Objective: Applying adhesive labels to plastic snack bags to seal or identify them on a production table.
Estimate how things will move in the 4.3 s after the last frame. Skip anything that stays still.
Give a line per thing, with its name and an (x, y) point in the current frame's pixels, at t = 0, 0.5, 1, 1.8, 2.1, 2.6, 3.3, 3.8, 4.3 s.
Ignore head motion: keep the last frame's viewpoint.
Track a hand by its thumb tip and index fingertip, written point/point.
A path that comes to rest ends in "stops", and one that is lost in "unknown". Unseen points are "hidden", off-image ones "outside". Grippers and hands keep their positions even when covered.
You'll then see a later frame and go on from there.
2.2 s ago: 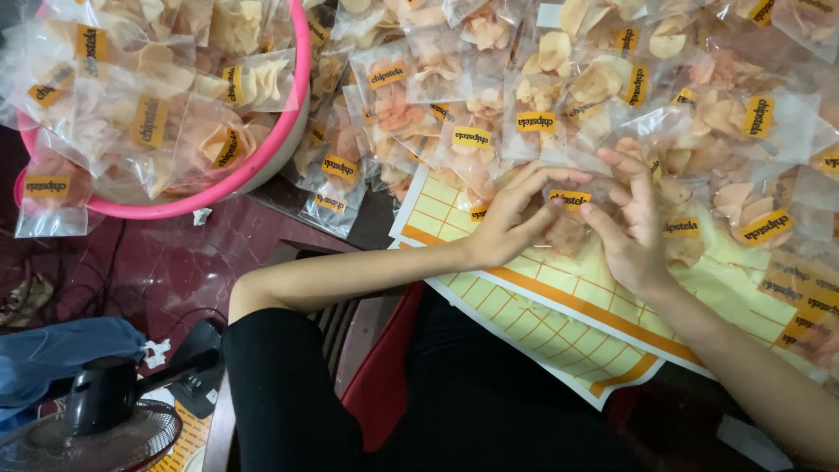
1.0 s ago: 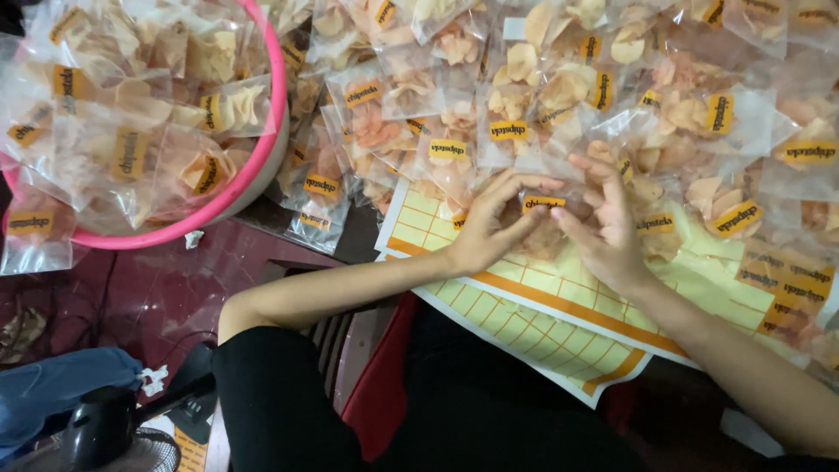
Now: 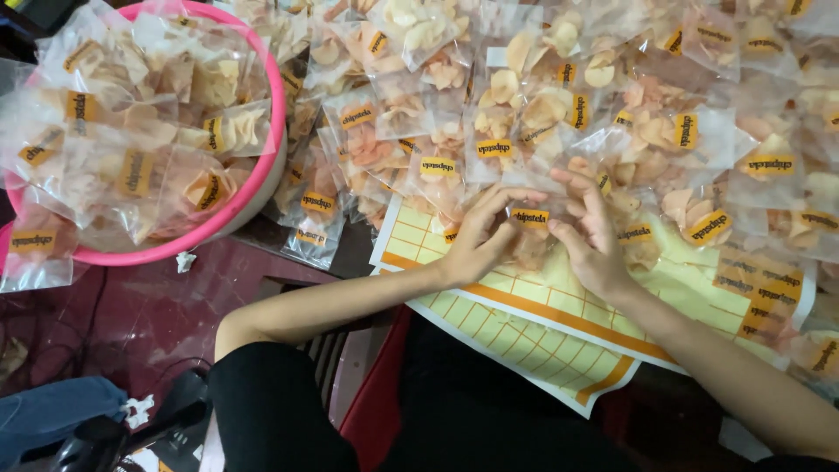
clear bag of orange chips: (530, 241) (530, 241) (531, 242) (533, 242) (535, 238) (626, 236) (590, 179) stops
orange chipstela label: (530, 216) (530, 215) (530, 215) (531, 215) (532, 213) (614, 201) (598, 187) stops
left hand: (514, 215)/(545, 193) (529, 218)/(545, 192) (525, 221)/(543, 196) (532, 221)/(547, 197) (517, 220)/(554, 196) (569, 181)/(592, 124) (638, 162)/(729, 167) (652, 167)/(717, 58) (583, 116)/(627, 38)
right hand: (552, 221)/(554, 175) (544, 222)/(557, 169) (542, 227)/(554, 177) (546, 221)/(566, 169) (560, 219)/(573, 174) (660, 199)/(654, 199) (538, 282)/(498, 238) (666, 90)/(631, 57) outside

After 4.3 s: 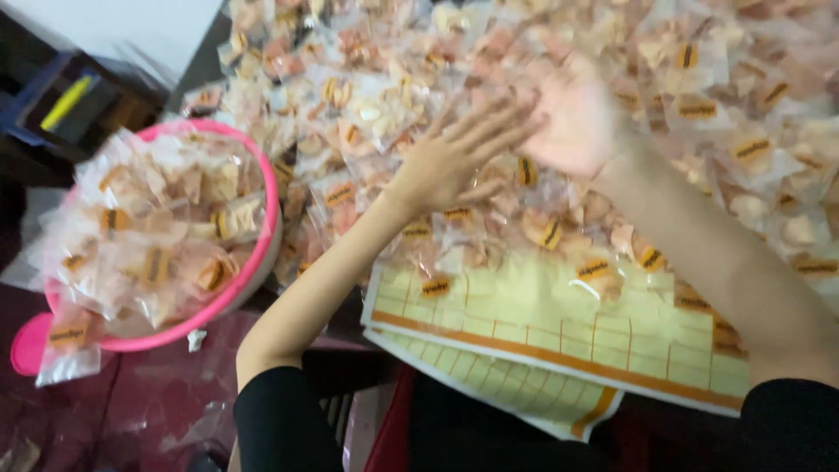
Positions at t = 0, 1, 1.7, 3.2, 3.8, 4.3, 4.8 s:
left hand: (518, 184)/(539, 123) (440, 35)/(441, 32) (476, 66)/(443, 43) (545, 227)/(599, 241) (449, 198)/(509, 194) (365, 161)/(355, 135) (370, 142)/(362, 137)
right hand: (544, 37)/(497, 43) (466, 49)/(458, 26) (495, 70)/(498, 24) (397, 361)/(400, 344) (404, 340)/(405, 326) (420, 191)/(412, 186) (409, 176)/(391, 95)

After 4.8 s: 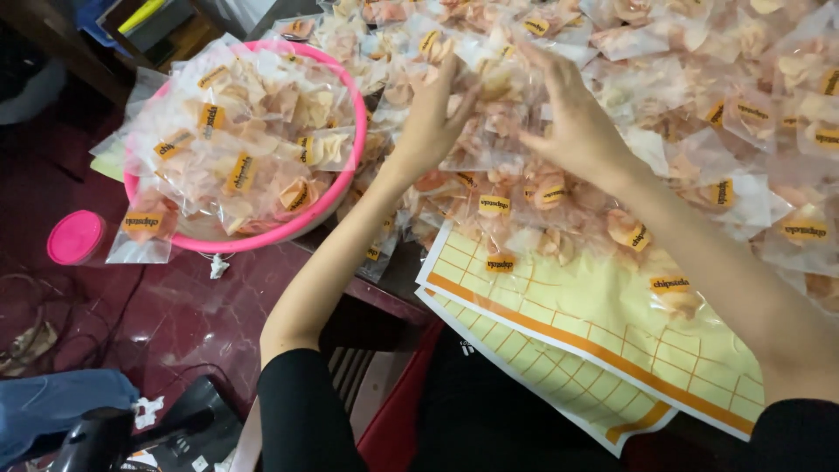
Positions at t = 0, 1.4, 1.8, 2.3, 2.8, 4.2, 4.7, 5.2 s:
clear bag of pale yellow chips: (492, 72) (589, 94) (598, 103) (620, 144) stops
left hand: (478, 91)/(471, 83) (466, 115)/(495, 75) (549, 149)/(560, 131) (534, 251)/(571, 201) (495, 180)/(541, 158) (506, 214)/(517, 218) (511, 223)/(514, 222) (514, 215)/(515, 207)
right hand: (509, 135)/(525, 40) (541, 142)/(540, 135) (582, 165)/(578, 135) (566, 259)/(559, 261) (567, 247)/(551, 238) (527, 231)/(532, 218) (530, 231)/(535, 210) (526, 225)/(534, 209)

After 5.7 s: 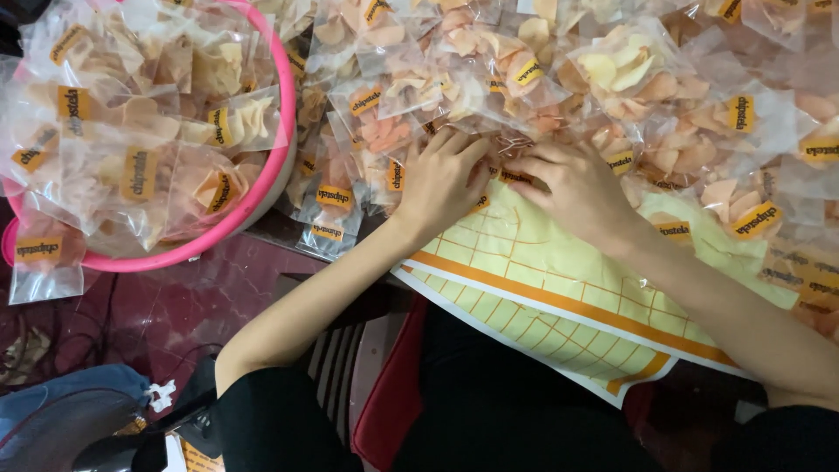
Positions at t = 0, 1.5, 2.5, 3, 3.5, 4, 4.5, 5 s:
orange chipstela label: (515, 176) (509, 177) (537, 199) (558, 171) (534, 173) (496, 160) (487, 150) (481, 156)
orange label with white back: hidden hidden hidden hidden hidden hidden (511, 126) (495, 144)
clear bag of peach chips with label: hidden hidden hidden (463, 205) (467, 211) (455, 225) (452, 251) (439, 266)
left hand: (483, 164)/(483, 161) (481, 168)/(485, 169) (488, 179)/(478, 171) (485, 164)/(476, 170) (481, 163)/(472, 169) (477, 169)/(464, 166) (478, 175)/(463, 180) (455, 175)/(453, 170)
right hand: (508, 186)/(511, 167) (510, 171)/(511, 156) (543, 189)/(537, 172) (565, 190)/(567, 165) (546, 204)/(541, 164) (514, 183)/(528, 128) (513, 174)/(529, 122) (489, 193)/(510, 137)

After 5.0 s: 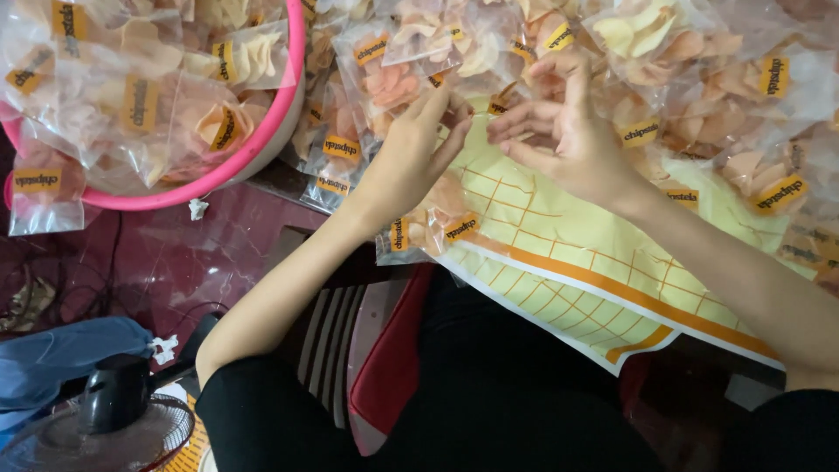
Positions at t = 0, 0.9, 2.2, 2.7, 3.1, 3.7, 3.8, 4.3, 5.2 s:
orange chipstela label: (497, 108) (493, 128) (497, 130) (498, 126) (499, 122) (492, 126) (493, 127) (495, 133) (499, 118)
orange label with white back: (514, 89) (523, 86) (531, 138) (511, 121) (498, 109) (499, 110) (499, 108) (501, 115) (512, 70)
left hand: (468, 125)/(466, 119) (453, 146)/(464, 145) (439, 18)/outside (495, 132)/(473, 112) (488, 126)/(479, 121) (482, 116)/(472, 118) (481, 116)/(472, 117) (474, 124)/(477, 124) (475, 121)/(475, 118)
right hand: (503, 146)/(530, 83) (507, 151)/(539, 92) outside (517, 147)/(539, 94) (509, 135)/(534, 82) (507, 134)/(525, 106) (507, 137)/(525, 109) (511, 140)/(526, 114) (510, 124)/(541, 75)

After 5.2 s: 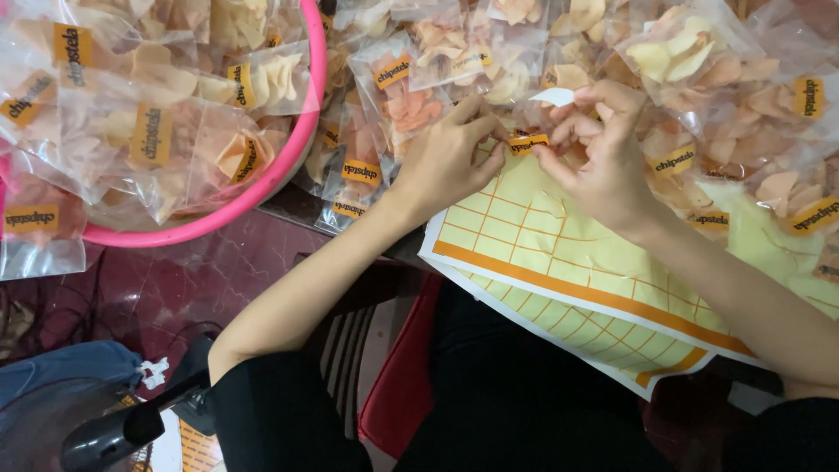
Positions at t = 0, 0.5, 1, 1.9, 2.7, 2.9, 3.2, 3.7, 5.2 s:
orange chipstela label: (528, 142) (532, 151) (629, 146) (646, 248) stops
orange label with white back: (554, 97) (574, 113) (733, 114) (673, 193) outside outside outside outside outside
clear bag of orange chips without label: hidden hidden hidden hidden hidden hidden (794, 77) outside (816, 168)
left hand: (502, 144)/(500, 142) (501, 147)/(500, 137) (525, 180)/(546, 179) (577, 240)/(586, 250) (719, 166)/(730, 179) (717, 141)/(740, 109) (741, 98)/(746, 72) (731, 114)/(702, 117) (744, 156)/(745, 146)
right hand: (539, 148)/(581, 101) (541, 157)/(607, 107) (647, 128)/outside (640, 258)/(674, 192) outside outside outside outside outside

